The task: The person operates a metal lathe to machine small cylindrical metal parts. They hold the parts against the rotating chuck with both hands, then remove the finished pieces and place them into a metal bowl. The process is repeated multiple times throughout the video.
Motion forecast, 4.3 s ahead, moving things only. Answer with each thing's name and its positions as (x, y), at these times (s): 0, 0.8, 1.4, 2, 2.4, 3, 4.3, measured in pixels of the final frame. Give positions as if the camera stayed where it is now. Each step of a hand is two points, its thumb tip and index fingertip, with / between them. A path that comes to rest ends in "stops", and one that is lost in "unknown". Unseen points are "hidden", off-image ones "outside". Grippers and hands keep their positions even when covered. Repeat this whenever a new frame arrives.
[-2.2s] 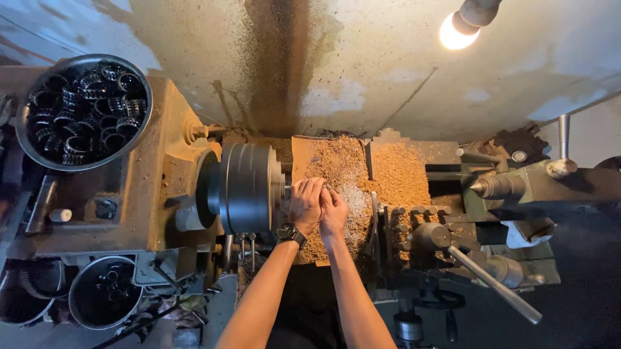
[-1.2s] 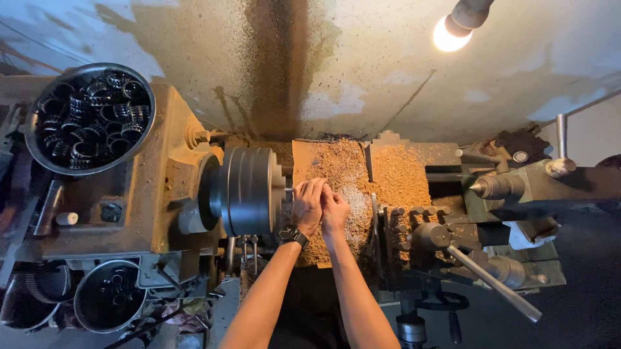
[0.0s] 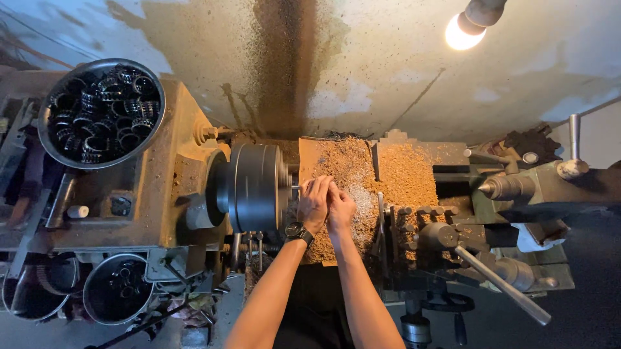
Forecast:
small metal bearing cage ring: hidden hidden hidden hidden hidden (348, 223) (332, 189)
left hand: (330, 189)/(331, 177) (331, 190)/(331, 178) (329, 189)/(330, 179) (330, 189)/(330, 179) (326, 191)/(328, 178) (328, 233)/(333, 228) (330, 197)/(333, 181)
right hand: (334, 185)/(327, 187) (334, 186)/(328, 187) (333, 185)/(326, 189) (334, 187)/(328, 187) (333, 184)/(325, 189) (343, 226)/(353, 212) (333, 192)/(333, 187)

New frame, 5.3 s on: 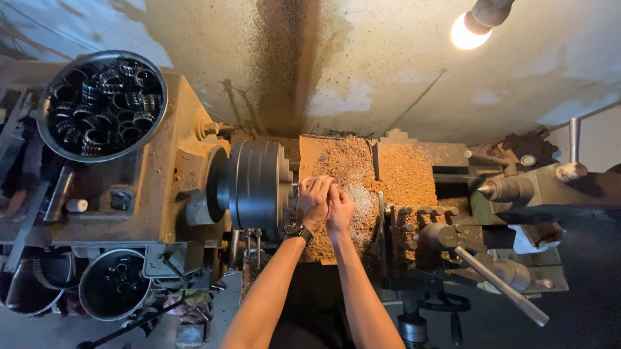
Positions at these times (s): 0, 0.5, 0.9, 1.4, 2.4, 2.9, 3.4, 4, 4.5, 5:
left hand: (331, 186)/(332, 178) (331, 189)/(332, 178) (330, 186)/(331, 177) (330, 186)/(331, 176) (329, 185)/(330, 175) (328, 183)/(329, 174) (328, 183)/(330, 175) (328, 184)/(329, 174) (327, 186)/(329, 173) (331, 243)/(330, 233)
right hand: (335, 186)/(328, 186) (336, 186)/(330, 184) (334, 185)/(327, 187) (334, 184)/(328, 184) (333, 182)/(327, 184) (333, 179)/(326, 187) (334, 181)/(327, 184) (334, 182)/(327, 184) (334, 178)/(327, 189) (350, 230)/(357, 218)

